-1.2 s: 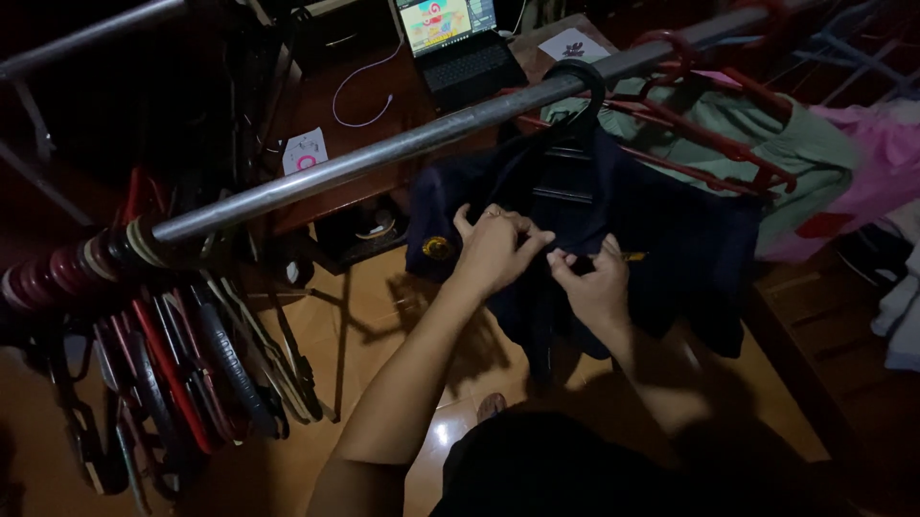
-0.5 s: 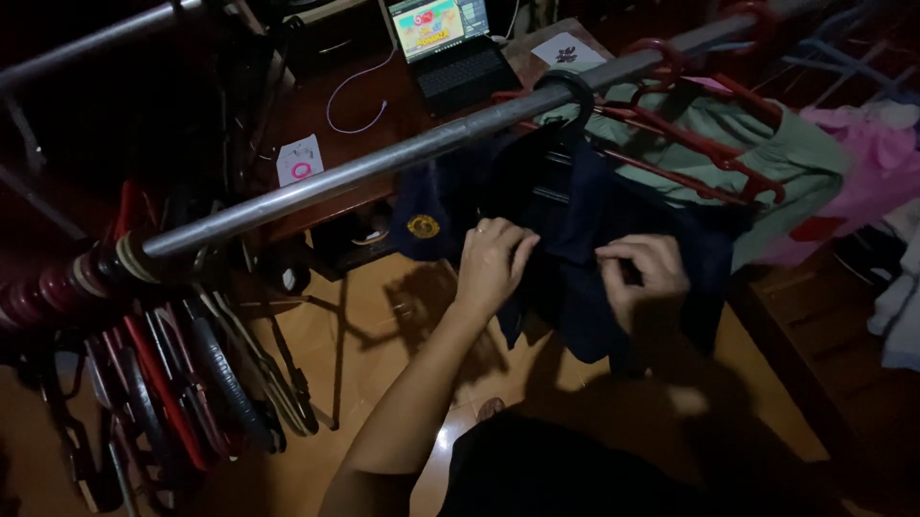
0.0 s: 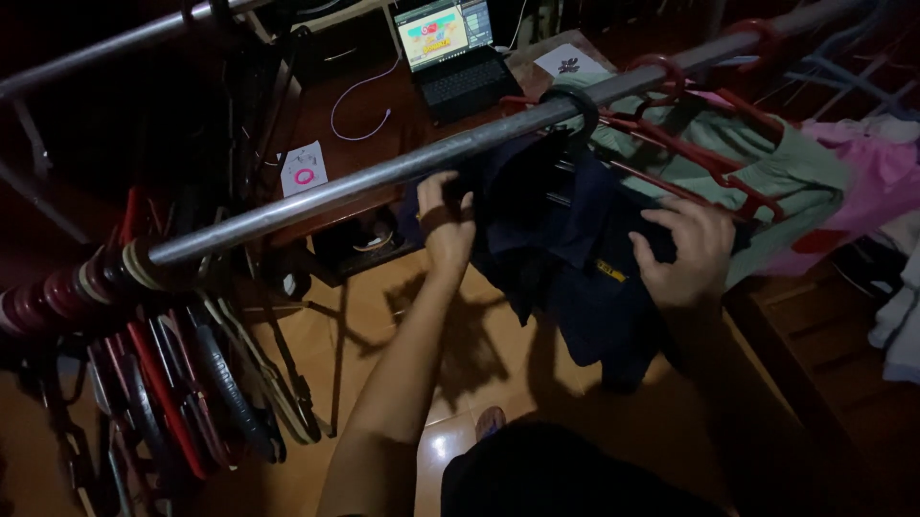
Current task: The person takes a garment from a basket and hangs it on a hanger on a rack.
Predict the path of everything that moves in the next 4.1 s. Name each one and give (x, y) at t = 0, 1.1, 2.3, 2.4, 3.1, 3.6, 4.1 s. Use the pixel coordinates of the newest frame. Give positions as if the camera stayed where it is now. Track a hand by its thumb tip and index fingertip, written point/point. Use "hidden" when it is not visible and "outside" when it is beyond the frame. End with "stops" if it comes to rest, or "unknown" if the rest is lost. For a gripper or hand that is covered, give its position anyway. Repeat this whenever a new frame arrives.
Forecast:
navy shirt with yellow patches: (563, 256) (581, 252) (577, 246) (578, 244) (572, 249) (560, 257) (569, 269)
black plastic hanger: (562, 165) (572, 171) (575, 161) (575, 161) (574, 170) (556, 173) (553, 186)
left hand: (466, 190)/(450, 173) (442, 154)/(444, 143) (440, 190)/(425, 183) (434, 184)/(424, 182) (403, 158)/(403, 161) (543, 191)/(526, 144) (499, 189)/(532, 161)
right hand: (633, 236)/(649, 214) (705, 184)/(709, 188) (622, 198)/(623, 162) (623, 196)/(623, 163) (631, 197)/(629, 168) (616, 213)/(619, 181) (693, 282)/(700, 248)

